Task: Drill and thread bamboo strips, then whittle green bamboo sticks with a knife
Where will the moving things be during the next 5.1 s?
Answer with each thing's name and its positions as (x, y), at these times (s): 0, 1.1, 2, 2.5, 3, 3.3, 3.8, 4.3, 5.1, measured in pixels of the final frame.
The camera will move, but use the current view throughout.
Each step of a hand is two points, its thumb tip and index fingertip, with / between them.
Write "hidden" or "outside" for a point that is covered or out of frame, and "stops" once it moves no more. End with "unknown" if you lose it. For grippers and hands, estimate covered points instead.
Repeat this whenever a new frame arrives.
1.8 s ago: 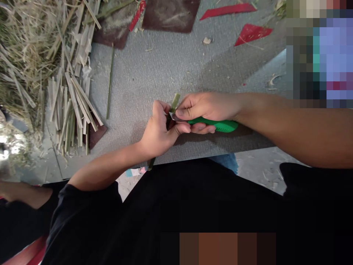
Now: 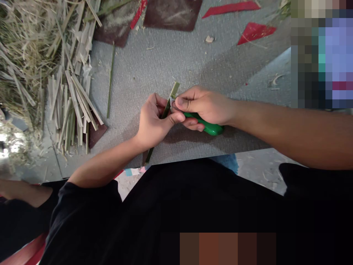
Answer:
green-handled utility knife: (199, 119) (200, 119) (201, 118) (201, 116) (202, 117) (204, 118) (204, 107) (205, 98) (202, 119)
left hand: (186, 125)/(162, 111) (190, 121)/(162, 111) (190, 123)/(162, 111) (188, 120)/(161, 110) (190, 124)/(162, 112) (189, 126)/(163, 110) (190, 116)/(165, 106) (181, 106)/(167, 106) (188, 129)/(167, 106)
right hand: (162, 100)/(182, 119) (160, 97)/(180, 116) (162, 100)/(182, 117) (163, 96)/(180, 114) (164, 103)/(182, 119) (164, 105)/(184, 120) (168, 88)/(185, 104) (179, 70)/(193, 87) (167, 111)/(191, 124)

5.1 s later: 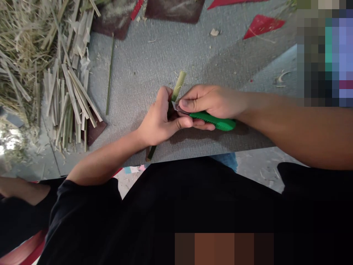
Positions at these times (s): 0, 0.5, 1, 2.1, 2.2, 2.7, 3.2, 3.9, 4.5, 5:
left hand: (191, 127)/(169, 103) (189, 117)/(166, 104) (188, 119)/(165, 102) (190, 122)/(172, 104) stops
right hand: (169, 107)/(193, 121) (167, 97)/(188, 117) (170, 106)/(194, 120) (166, 99)/(187, 116) (167, 98)/(188, 116) (167, 99)/(188, 116) (165, 104)/(188, 121) (166, 104)/(187, 121) (165, 102)/(186, 120) (165, 100)/(188, 120)

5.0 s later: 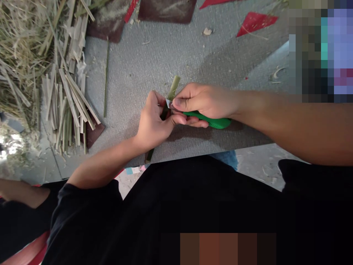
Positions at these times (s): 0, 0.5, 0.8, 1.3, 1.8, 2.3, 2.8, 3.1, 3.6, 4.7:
green bamboo strip: (164, 115) (163, 116) (163, 115) (163, 115) (160, 113) (161, 112) (164, 107) (162, 107) (163, 111) (163, 112)
green-handled utility knife: (200, 116) (198, 115) (202, 115) (203, 114) (200, 112) (203, 100) (201, 92) (199, 110) (199, 114) (200, 114)
left hand: (186, 121)/(162, 108) (186, 117)/(161, 109) (190, 122)/(163, 108) (191, 121)/(162, 107) (187, 108)/(159, 105) (184, 113)/(162, 102) (178, 101)/(165, 101) (175, 102)/(165, 101) (186, 118)/(164, 104) (187, 124)/(166, 104)
right hand: (160, 102)/(183, 121) (159, 100)/(183, 118) (159, 107)/(186, 123) (158, 101)/(184, 118) (159, 95)/(180, 112) (166, 72)/(186, 98) (165, 71)/(185, 81) (163, 97)/(184, 114) (161, 96)/(182, 115) (161, 100)/(184, 116)

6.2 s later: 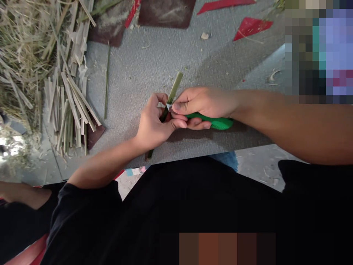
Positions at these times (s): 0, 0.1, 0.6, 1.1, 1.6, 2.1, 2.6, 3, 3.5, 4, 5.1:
left hand: (190, 127)/(166, 107) (190, 126)/(166, 108) (190, 122)/(164, 106) (190, 122)/(163, 106) (188, 122)/(163, 107) (189, 120)/(163, 107) (186, 130)/(164, 108) (189, 132)/(166, 108) (188, 130)/(165, 108) (184, 124)/(163, 107) (186, 134)/(165, 107)

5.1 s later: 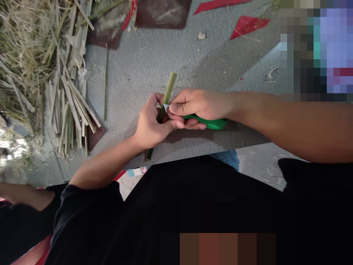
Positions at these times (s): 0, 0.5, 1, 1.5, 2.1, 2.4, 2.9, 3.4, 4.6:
green bamboo strip: (161, 115) (159, 115) (162, 114) (163, 114) (161, 115) (162, 114) (159, 113) (162, 115) (162, 105)
green-handled utility knife: (196, 118) (192, 119) (196, 117) (194, 117) (193, 118) (196, 120) (193, 118) (197, 119) (198, 111)
left hand: (184, 134)/(164, 108) (180, 127)/(163, 107) (185, 130)/(166, 106) (180, 123)/(165, 105) (181, 123)/(164, 106) (187, 131)/(167, 107) (183, 127)/(165, 106) (187, 132)/(169, 108) (180, 118)/(166, 104)
right hand: (157, 109)/(182, 125) (156, 101)/(176, 121) (161, 110)/(184, 124) (157, 101)/(177, 120) (156, 104)/(178, 122) (159, 111)/(179, 126) (158, 106)/(178, 123) (160, 117)/(183, 128) (164, 91)/(181, 112)

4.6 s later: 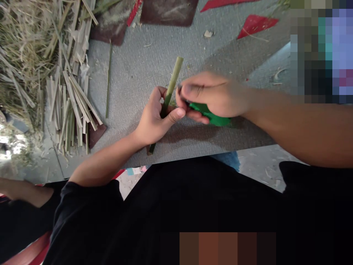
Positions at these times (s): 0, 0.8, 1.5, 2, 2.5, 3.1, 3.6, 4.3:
green-handled utility knife: (204, 110) (194, 116) (198, 117) (199, 113) (199, 115) (200, 115) (201, 115) (198, 113)
left hand: (184, 117)/(170, 103) (182, 119)/(167, 101) (188, 127)/(171, 106) (186, 124)/(172, 104) (188, 123)/(171, 107) (188, 123)/(168, 108) (186, 126)/(167, 108) (183, 120)/(166, 107)
right hand: (171, 88)/(185, 111) (162, 97)/(180, 114) (165, 106)/(184, 124) (167, 103)/(187, 118) (166, 109)/(185, 124) (164, 107)/(184, 122) (164, 107)/(183, 123) (162, 95)/(182, 117)

